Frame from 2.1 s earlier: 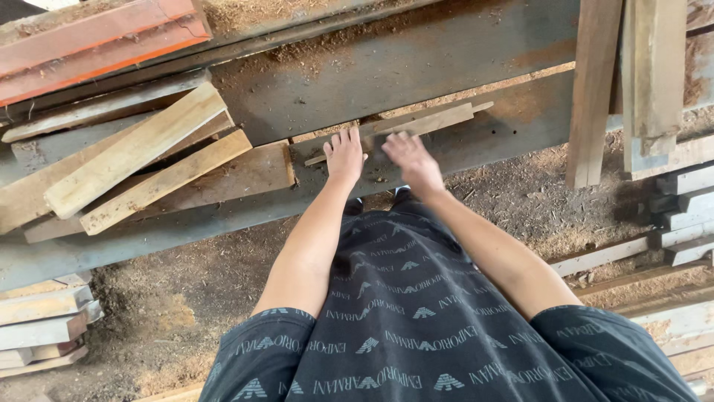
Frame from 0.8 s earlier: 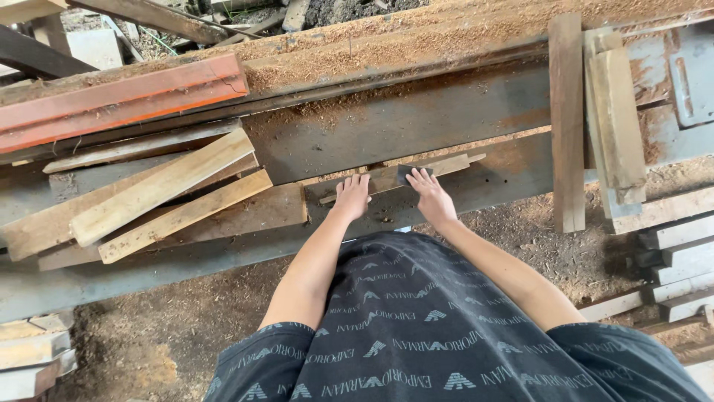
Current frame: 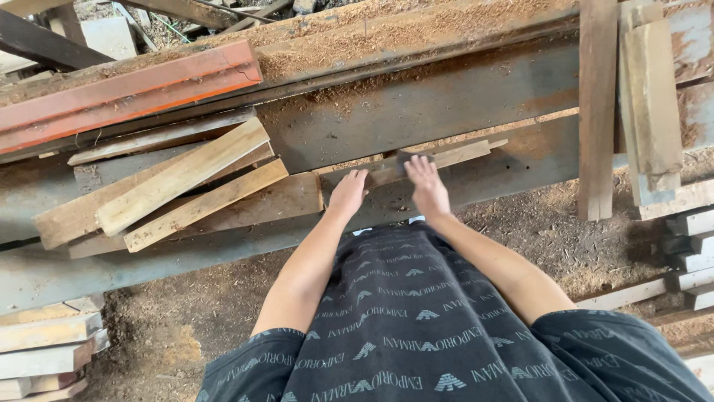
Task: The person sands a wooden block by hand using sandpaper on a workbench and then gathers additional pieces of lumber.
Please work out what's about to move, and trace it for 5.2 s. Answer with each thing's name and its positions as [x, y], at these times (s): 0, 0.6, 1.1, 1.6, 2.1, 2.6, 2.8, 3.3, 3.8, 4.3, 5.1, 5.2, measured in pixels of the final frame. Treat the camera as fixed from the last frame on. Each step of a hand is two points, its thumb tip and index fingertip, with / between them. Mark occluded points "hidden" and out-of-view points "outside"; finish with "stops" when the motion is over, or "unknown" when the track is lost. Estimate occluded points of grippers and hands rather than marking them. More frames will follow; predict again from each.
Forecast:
dark piece of sandpaper: [413, 163] [400, 172] [400, 170] [395, 169] [386, 170] [375, 171] [389, 165] [395, 169] [381, 163] [362, 179] [387, 163] [374, 169]
left hand: [365, 193]/[365, 172] [369, 189]/[367, 168] [369, 187]/[366, 168] [371, 188]/[368, 169] [353, 191]/[350, 175] [340, 195]/[349, 174] [346, 195]/[339, 172] [327, 186]/[333, 176] [340, 189]/[338, 182] [340, 191]/[334, 175] [342, 191]/[341, 184] [341, 191]/[341, 183]
right hand: [422, 184]/[408, 161] [411, 194]/[398, 172] [413, 191]/[397, 170] [407, 188]/[391, 168] [400, 186]/[381, 169] [389, 186]/[371, 171] [402, 179]/[382, 166] [407, 180]/[387, 167] [394, 183]/[374, 167] [379, 190]/[359, 176] [397, 180]/[378, 165] [387, 183]/[369, 168]

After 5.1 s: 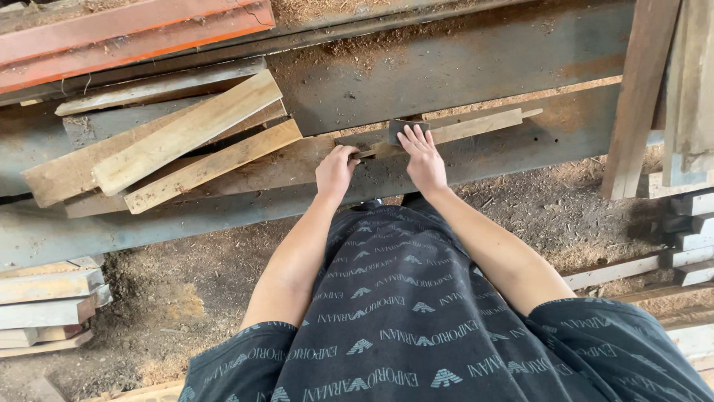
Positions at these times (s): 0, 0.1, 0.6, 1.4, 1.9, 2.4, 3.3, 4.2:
dark piece of sandpaper: [406, 133] [392, 139] [364, 158] [390, 145] [387, 151] [393, 152] [405, 145] [381, 154]
left hand: [357, 161]/[356, 153] [356, 161]/[356, 152] [352, 161]/[345, 149] [372, 172]/[368, 140] [363, 158]/[366, 152] [365, 159]/[365, 154] [366, 158]/[368, 147] [356, 162]/[359, 149]
right hand: [415, 152]/[396, 135] [405, 155]/[386, 138] [388, 172]/[366, 158] [406, 163]/[388, 146] [406, 166]/[386, 154] [408, 166]/[390, 156] [423, 153]/[408, 148] [401, 168]/[386, 163]

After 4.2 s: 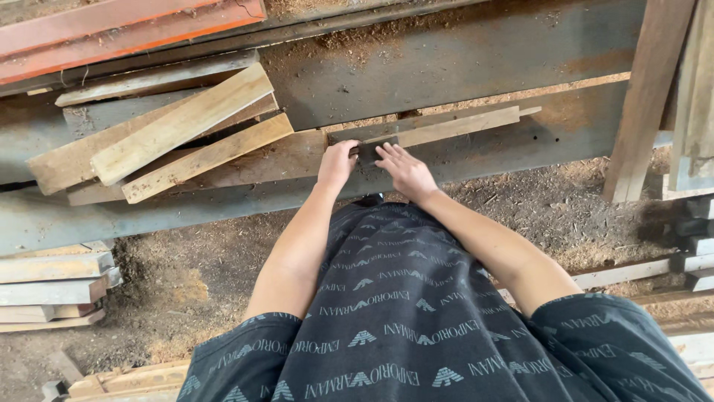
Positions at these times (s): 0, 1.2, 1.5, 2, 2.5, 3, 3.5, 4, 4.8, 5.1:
wooden block with tenon ends: [446, 130] [444, 130] [443, 129] [439, 129] [431, 128] [426, 133] [418, 131] stops
dark piece of sandpaper: [378, 150] [388, 144] [438, 125] [465, 123] [449, 117] [458, 118] [465, 117] [460, 120] [497, 108] [442, 133]
left hand: [354, 157]/[357, 144] [370, 158]/[373, 135] [373, 159]/[369, 135] [369, 158]/[367, 134] [370, 156]/[372, 133] [379, 158]/[379, 129] [393, 151]/[396, 128] [392, 148]/[393, 124] [391, 148]/[392, 126] [395, 154]/[392, 125]
right hand: [399, 164]/[384, 158] [401, 163]/[381, 145] [440, 148]/[424, 125] [465, 139]/[457, 115] [451, 140]/[441, 115] [467, 137]/[459, 112] [476, 136]/[465, 113] [468, 133]/[455, 115] [495, 127]/[486, 101] [453, 148]/[437, 131]

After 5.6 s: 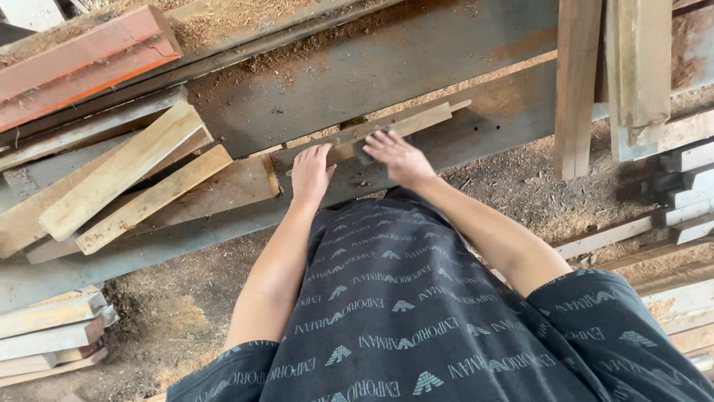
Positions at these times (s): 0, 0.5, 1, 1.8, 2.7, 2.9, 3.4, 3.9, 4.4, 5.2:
wooden block with tenon ends: [378, 137] [385, 136] [394, 129] [399, 131] [401, 130] [401, 127] [399, 129] [392, 132] [392, 132] [367, 135]
dark piece of sandpaper: [371, 146] [353, 154] [366, 142] [397, 124] [354, 155] [357, 143] [348, 153] [352, 152] [369, 148] [383, 136]
left hand: [332, 169]/[329, 145] [332, 172]/[327, 147] [331, 170]/[324, 147] [322, 167]/[325, 149] [324, 169]/[324, 156] [322, 167]/[322, 153] [328, 168]/[318, 146] [336, 169]/[331, 143] [331, 168]/[329, 144] [348, 157]/[348, 131]
right hand: [389, 160]/[367, 146] [370, 171]/[347, 155] [391, 156]/[366, 136] [403, 145]/[380, 125] [371, 166]/[346, 156] [369, 158]/[347, 142] [368, 164]/[344, 152] [375, 165]/[351, 151] [389, 159]/[363, 148] [403, 148]/[382, 130]

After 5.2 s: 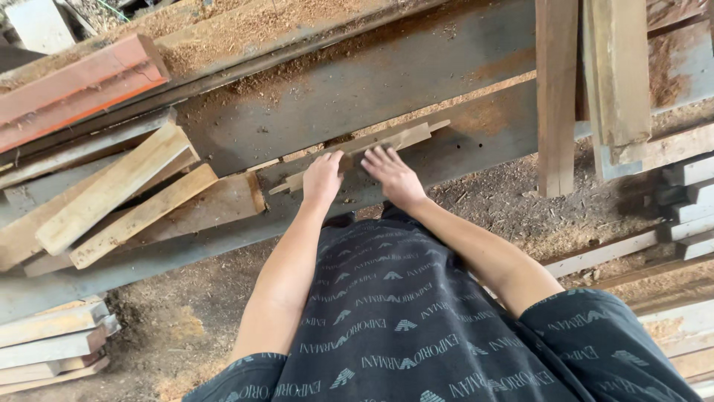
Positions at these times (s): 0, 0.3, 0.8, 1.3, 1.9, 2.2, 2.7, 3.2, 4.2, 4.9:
wooden block with tenon ends: [359, 156] [361, 152] [381, 157] [381, 160] [385, 159] [381, 160] [378, 160] [376, 159] [391, 149] [373, 161]
dark piece of sandpaper: [373, 159] [456, 116] [450, 127] [410, 168] [462, 120] [410, 153] [370, 178] [361, 184] [375, 157] [407, 162]
left hand: [341, 177]/[340, 153] [337, 175]/[337, 152] [356, 175]/[356, 160] [359, 195]/[341, 163] [382, 181]/[374, 140] [368, 196]/[354, 157] [332, 205]/[311, 173] [318, 211]/[304, 179] [340, 200]/[329, 165] [387, 177]/[378, 135]
right hand: [393, 169]/[372, 153] [463, 135]/[447, 115] [457, 142]/[454, 125] [426, 189]/[400, 182] [474, 133]/[461, 114] [426, 168]/[407, 153] [394, 182]/[371, 174] [376, 188]/[354, 182] [389, 170]/[368, 157] [425, 174]/[402, 162]

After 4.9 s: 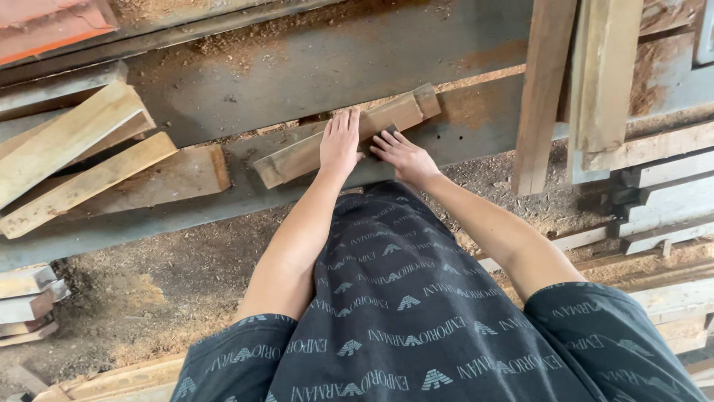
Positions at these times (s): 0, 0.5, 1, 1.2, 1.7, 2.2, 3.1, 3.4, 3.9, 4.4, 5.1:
wooden block with tenon ends: [348, 135] [353, 134] [354, 131] [355, 131] [356, 134] [354, 131] [357, 126] [359, 129] [362, 125] [369, 123] [372, 121]
dark piece of sandpaper: [384, 140] [406, 126] [421, 101] [395, 134] [401, 123] [416, 102] [412, 101] [370, 136] [373, 123] [395, 105] [364, 131]
left hand: [362, 154]/[355, 107] [368, 144]/[364, 107] [369, 145]/[368, 109] [369, 146]/[367, 108] [369, 143]/[368, 105] [365, 149]/[362, 107] [347, 152]/[341, 108] [340, 159]/[333, 119] [336, 160]/[330, 119] [338, 161]/[330, 119] [334, 160]/[322, 120]
right hand: [400, 154]/[379, 140] [424, 135]/[400, 122] [428, 123]/[406, 107] [413, 143]/[392, 129] [415, 135]/[393, 121] [419, 126]/[401, 106] [410, 126]/[399, 100] [383, 152]/[362, 135] [382, 140]/[361, 121] [397, 128]/[378, 109] [378, 149]/[359, 128]

